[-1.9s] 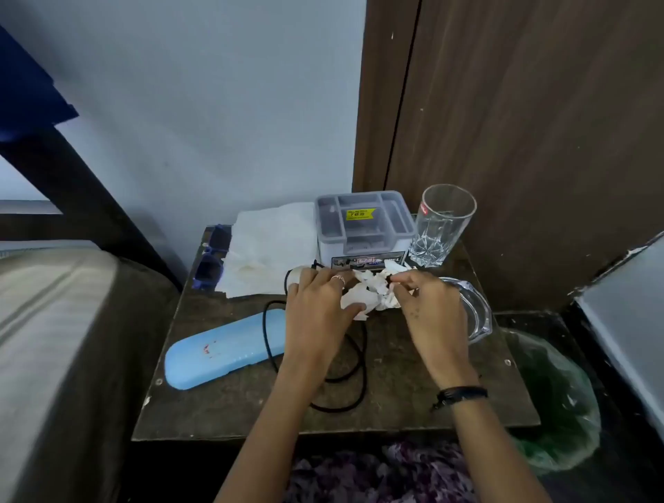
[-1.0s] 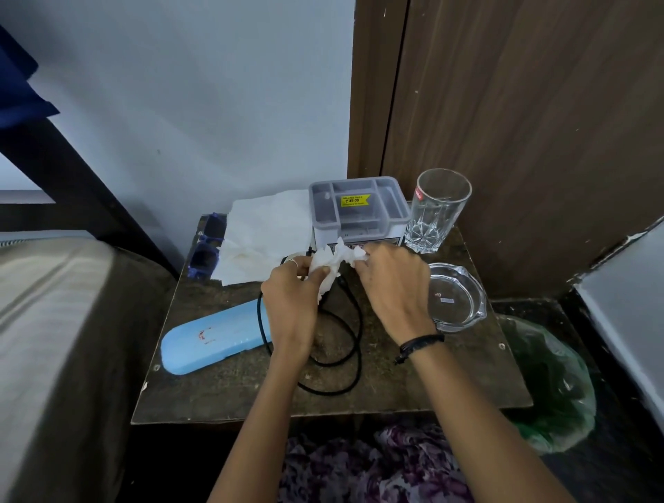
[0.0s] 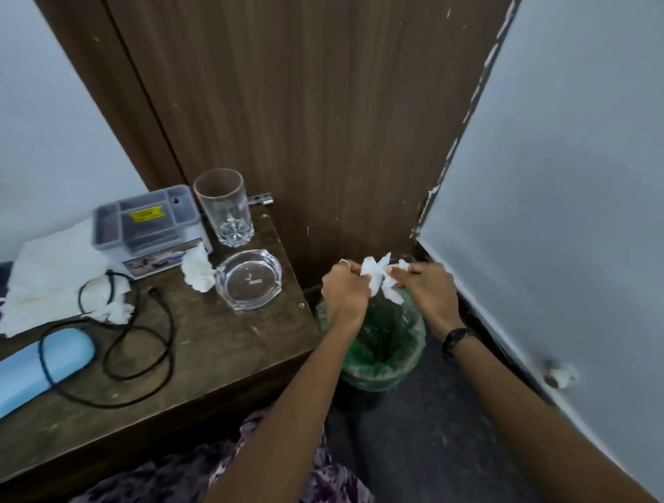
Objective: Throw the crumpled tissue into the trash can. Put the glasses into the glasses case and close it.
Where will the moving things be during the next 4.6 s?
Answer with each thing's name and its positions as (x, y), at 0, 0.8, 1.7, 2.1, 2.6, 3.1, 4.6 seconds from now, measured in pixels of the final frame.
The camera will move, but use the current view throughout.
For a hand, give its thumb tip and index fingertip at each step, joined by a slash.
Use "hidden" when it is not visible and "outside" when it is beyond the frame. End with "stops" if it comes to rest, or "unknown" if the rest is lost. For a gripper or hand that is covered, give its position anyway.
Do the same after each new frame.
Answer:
crumpled white tissue: (382, 276) (359, 342) (359, 342) (359, 342) (359, 342) (359, 342) hidden
crumpled white tissue: (198, 268) (198, 268) (176, 269) (155, 272) (176, 243) (359, 243) hidden
small crumpled white tissue: (114, 311) (114, 311) (136, 282) (139, 288) (175, 263) (346, 256) hidden
left hand: (366, 277)/(369, 275) (323, 273)/(329, 264) (117, 298)/(116, 295) (117, 305)/(124, 304) (153, 247)/(154, 243) (333, 244)/(338, 241) (172, 283)/(183, 279)
right hand: (388, 265)/(402, 292) (339, 259)/(335, 266) (188, 264)/(187, 263) (152, 267)/(160, 256) (166, 230)/(176, 228) (350, 230)/(357, 227) (189, 281)/(189, 278)

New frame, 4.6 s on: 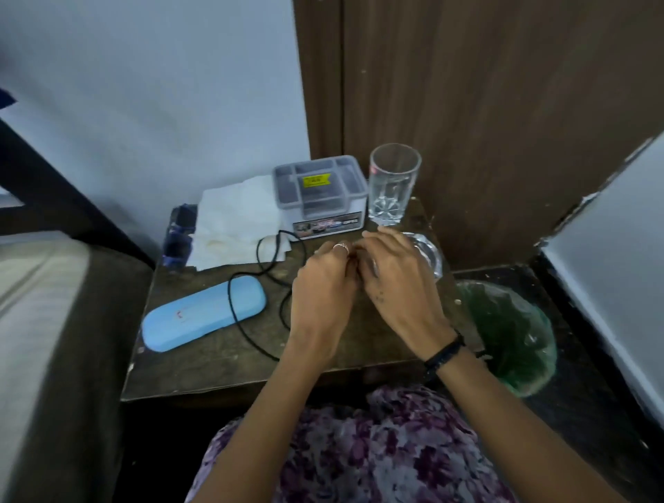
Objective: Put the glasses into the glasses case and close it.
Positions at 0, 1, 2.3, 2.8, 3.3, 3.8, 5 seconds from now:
light blue glasses case: (204, 312) (204, 312) (218, 312) (230, 307) (235, 299) (271, 285) (297, 252)
black data cable: (270, 290) (270, 290) (288, 278) (289, 284) (306, 276) (305, 308) (305, 308)
left hand: (349, 254)/(352, 251) (269, 268)/(259, 230) (227, 332)/(214, 273) (233, 322)/(224, 272) (236, 318)/(226, 266) (269, 303)/(260, 251) (291, 277)/(272, 245)
right hand: (362, 255)/(356, 251) (269, 267)/(277, 222) (237, 323)/(225, 274) (276, 304)/(265, 249) (277, 296)/(274, 280) (283, 292)/(265, 249) (296, 268)/(298, 225)

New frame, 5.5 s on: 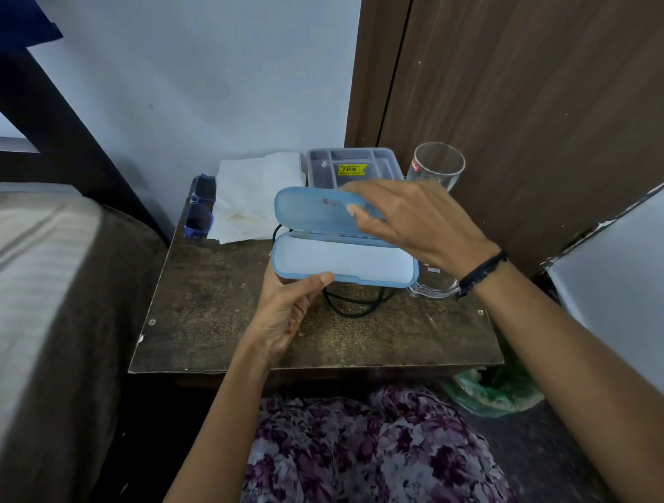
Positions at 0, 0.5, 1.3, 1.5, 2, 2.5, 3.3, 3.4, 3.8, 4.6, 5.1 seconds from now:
light blue glasses case: (343, 241) (333, 239) (283, 264) (275, 268) (257, 273) (253, 275) (259, 257) (270, 254) (304, 257) (329, 224) (325, 221)
blue sunglasses: (200, 206) (200, 206) (200, 206) (200, 206) (200, 206) (195, 214) (251, 162) (268, 160) (325, 184) (336, 241) (331, 241)
left hand: (341, 283)/(313, 238) (326, 287)/(309, 238) (269, 305)/(263, 262) (272, 314)/(264, 268) (270, 316)/(261, 274) (265, 313)/(263, 274) (273, 300)/(258, 256) (287, 292)/(269, 252) (316, 287)/(296, 248) (336, 275)/(313, 232) (327, 265)/(305, 227)
right hand: (351, 201)/(344, 180) (339, 181)/(345, 183) (251, 171)/(248, 183) (226, 178)/(231, 181) (182, 191)/(199, 193) (187, 198)/(199, 194) (249, 152)/(253, 156) (267, 152)/(272, 155) (321, 173)/(335, 170) (345, 218)/(374, 201) (374, 216)/(381, 209)

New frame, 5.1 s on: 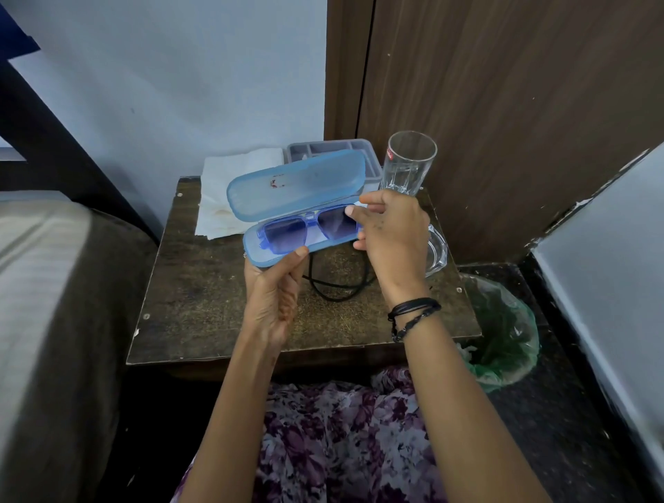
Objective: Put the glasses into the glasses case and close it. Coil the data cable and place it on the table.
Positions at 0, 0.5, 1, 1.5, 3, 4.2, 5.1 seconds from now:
light blue glasses case: (303, 209) (305, 215) (306, 216) (300, 220) (278, 223) (166, 263) (167, 265)
left hand: (307, 250)/(285, 216) (304, 256)/(285, 221) (304, 257)/(288, 223) (282, 237)/(276, 216) (266, 258)/(257, 230) (202, 293)/(134, 261) (293, 258)/(305, 239)
right hand: (349, 202)/(356, 196) (334, 212)/(331, 204) (363, 158)/(346, 170) (329, 252)/(323, 190) (310, 215)/(322, 203) (176, 262)/(189, 263) (330, 258)/(327, 251)

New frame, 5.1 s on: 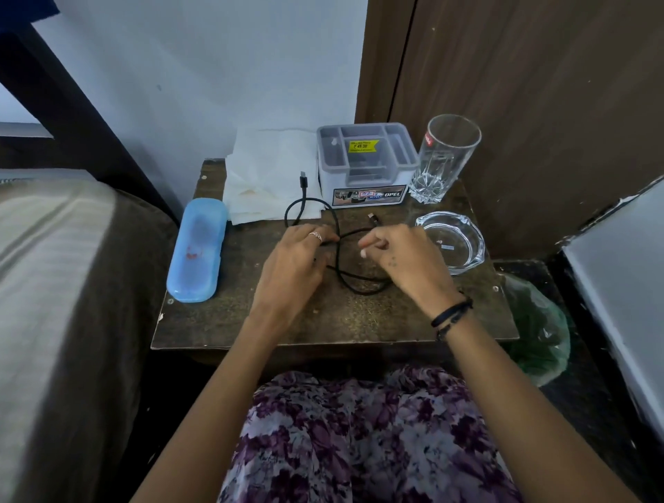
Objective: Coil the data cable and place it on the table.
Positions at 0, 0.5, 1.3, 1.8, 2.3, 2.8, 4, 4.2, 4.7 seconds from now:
black data cable: (344, 244) (342, 244) (334, 221) (342, 210) (347, 195) (334, 208) (350, 168) (393, 169) (375, 168)
left hand: (323, 248)/(335, 228) (354, 255)/(345, 258) (330, 205)/(343, 220) (305, 187)/(314, 198) (289, 191)/(294, 195) (279, 184)/(291, 193) (298, 169)/(318, 169) (320, 178)/(334, 182) (309, 180)/(327, 182)
right hand: (361, 250)/(358, 242) (345, 253)/(342, 256) (346, 214)/(317, 197) (378, 185)/(374, 170) (391, 191)/(390, 189) (388, 168)/(388, 192) (396, 149)/(391, 162) (341, 191)/(333, 164) (362, 185)/(362, 153)

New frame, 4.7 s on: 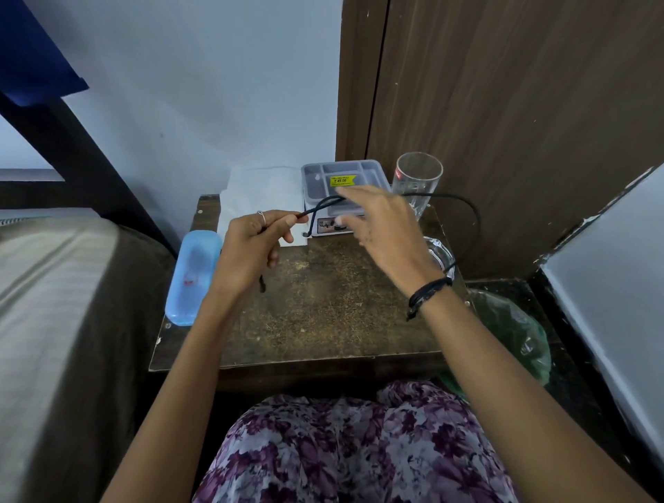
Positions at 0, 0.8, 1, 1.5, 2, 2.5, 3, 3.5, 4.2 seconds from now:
black data cable: (348, 200) (335, 195) (335, 194) (352, 211) (336, 216) (324, 218) (323, 228) (328, 226) (330, 227)
left hand: (290, 212)/(306, 213) (306, 219)/(325, 220) (307, 229)/(324, 222) (322, 201)/(330, 180) (313, 207)/(324, 192) (299, 201)/(325, 206) (311, 187)/(313, 171) (311, 225)/(333, 204) (315, 227)/(299, 230)
right hand: (337, 215)/(337, 187) (346, 188)/(339, 183) (347, 187)/(341, 189) (319, 227)/(312, 245) (318, 217)/(323, 217) (327, 190)/(320, 186) (307, 246)/(301, 238) (337, 245)/(320, 243) (340, 247)/(333, 217)

